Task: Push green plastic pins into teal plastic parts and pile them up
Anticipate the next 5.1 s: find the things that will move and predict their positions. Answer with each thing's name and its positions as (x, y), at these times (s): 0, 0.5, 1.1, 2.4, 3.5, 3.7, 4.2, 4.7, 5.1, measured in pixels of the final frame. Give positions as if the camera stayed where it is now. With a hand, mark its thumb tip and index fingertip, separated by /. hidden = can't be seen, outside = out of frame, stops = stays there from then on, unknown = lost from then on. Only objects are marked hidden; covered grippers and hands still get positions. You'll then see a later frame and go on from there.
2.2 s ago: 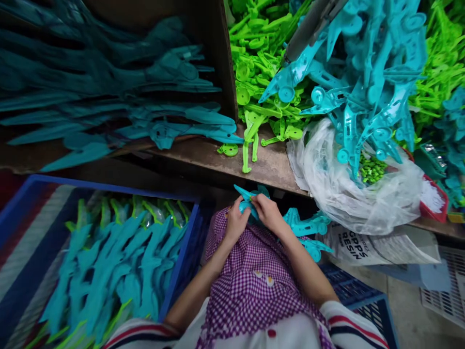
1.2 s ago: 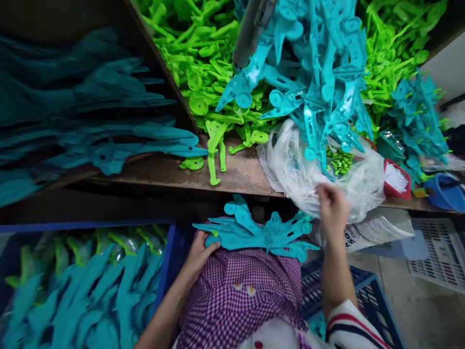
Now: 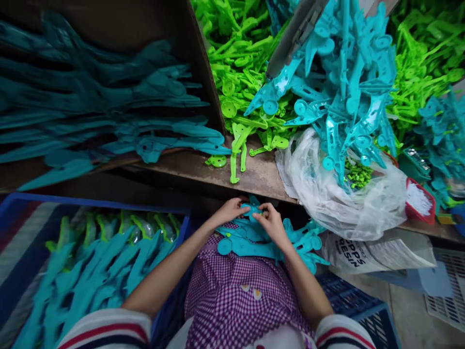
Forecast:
left hand: (250, 208)/(249, 201) (244, 211)/(242, 212) (241, 213)/(240, 213) (245, 204)/(242, 199) (247, 214)/(247, 205) (247, 213)/(247, 206) (246, 214)/(244, 204) (245, 220)/(250, 212) (241, 205)/(245, 201)
right hand: (254, 213)/(258, 212) (249, 206)/(248, 207) (244, 209)/(242, 210) (355, 182)/(353, 180) (258, 208)/(255, 204) (259, 205)/(259, 201) (257, 207)/(254, 206) (250, 214)/(247, 212) (246, 201)/(246, 197)

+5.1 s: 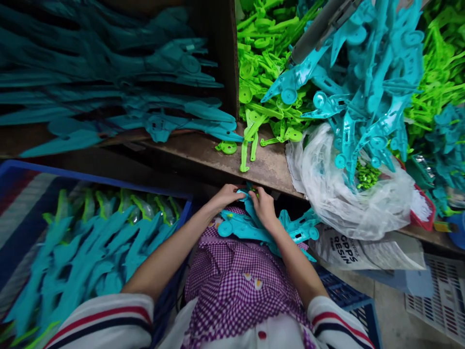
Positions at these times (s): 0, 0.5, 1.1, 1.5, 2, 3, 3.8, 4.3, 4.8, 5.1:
teal plastic bow-shaped part: (275, 224) (264, 232) (265, 236) (265, 236) (260, 235) stops
teal plastic bow-shaped part: hidden hidden hidden (278, 212) (277, 214) (274, 215) (266, 211) (268, 212) (272, 212) (267, 210)
small green plastic pin: (252, 199) (252, 199) (231, 218) (232, 211) stops
small green plastic pin: hidden hidden hidden (262, 198) (250, 202) hidden (233, 191) stops
left hand: (247, 196)/(250, 192) (235, 206)/(234, 205) (227, 219)/(224, 207) (228, 203)/(225, 201) (239, 197)/(238, 193) (238, 198)/(238, 191) (231, 195)/(231, 189) (228, 195)/(225, 191) unknown
right hand: (252, 193)/(252, 188) (271, 217)/(266, 214) (254, 218)/(256, 218) (257, 196)/(257, 196) (253, 198)/(247, 204) (241, 196)/(237, 194) (261, 205)/(259, 194) (335, 206)/(329, 200) (358, 185)/(360, 183) (371, 184)/(368, 181)

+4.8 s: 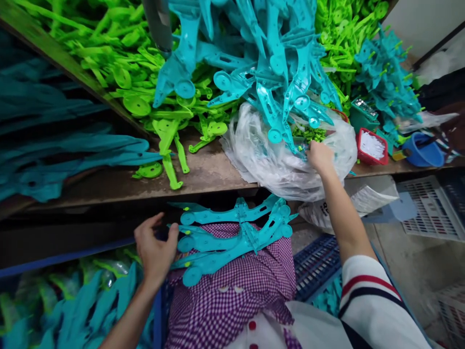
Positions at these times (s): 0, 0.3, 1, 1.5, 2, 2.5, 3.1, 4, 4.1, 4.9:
right hand: (308, 152)/(311, 150) (316, 146)/(313, 144) (291, 210)/(288, 208) (284, 209)/(279, 206) (284, 211)/(279, 210) (282, 213)/(278, 212) (300, 146)/(302, 148) (283, 205)/(281, 204) (281, 200)/(278, 199) (280, 199)/(279, 200)

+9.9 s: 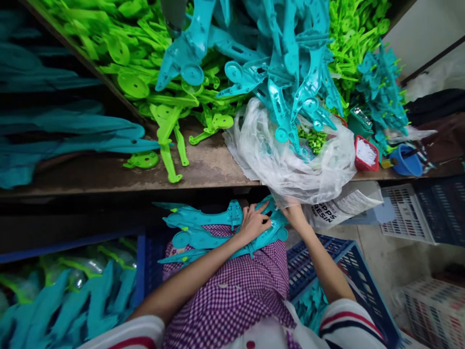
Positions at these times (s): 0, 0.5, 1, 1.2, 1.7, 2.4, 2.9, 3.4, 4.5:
teal plastic bow-shaped part: (248, 247) (248, 247) (248, 247) (248, 242) (251, 246) (253, 245) (253, 246) (248, 249) (237, 243)
teal plastic bow-shaped part: (232, 214) (234, 216) (231, 215) (231, 212) (234, 212) (233, 212) (233, 213) (235, 218) (225, 223)
small green plastic pin: hidden hidden (328, 144) (304, 201) (290, 226) hidden hidden hidden hidden
left hand: (271, 221)/(271, 223) (273, 221)/(273, 223) (270, 219)/(270, 217) (268, 214)/(268, 213) (278, 230)/(276, 216) (274, 229)/(274, 216) (276, 230)/(274, 216) (265, 232)/(265, 213) (180, 250)/(159, 246)

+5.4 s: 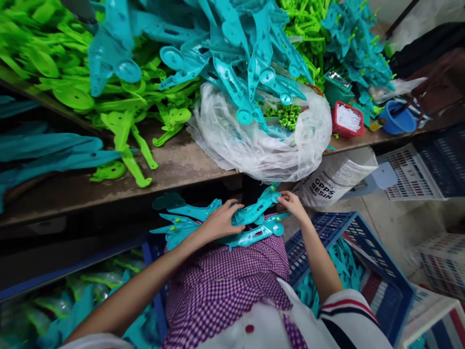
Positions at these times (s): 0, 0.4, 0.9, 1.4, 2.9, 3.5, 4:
teal plastic bow-shaped part: (232, 238) (230, 238) (227, 236) (226, 235) (231, 231) (228, 232) (210, 249)
teal plastic bow-shaped part: (227, 230) (225, 230) (226, 227) (225, 226) (228, 222) (226, 227) (209, 241)
teal plastic bow-shaped part: (217, 213) (213, 212) (213, 211) (213, 210) (219, 210) (214, 214) (193, 229)
left hand: (244, 226)/(244, 204) (238, 240)/(238, 227) (242, 208)/(246, 206) (242, 202)/(247, 202) (258, 204)/(257, 202) (201, 216)/(203, 205) (142, 256)/(140, 245)
right hand: (277, 196)/(277, 194) (284, 225)/(284, 223) (284, 220)/(287, 222) (243, 214)/(244, 215) (260, 204)/(260, 203) (255, 237)/(248, 216) (241, 256)/(231, 239)

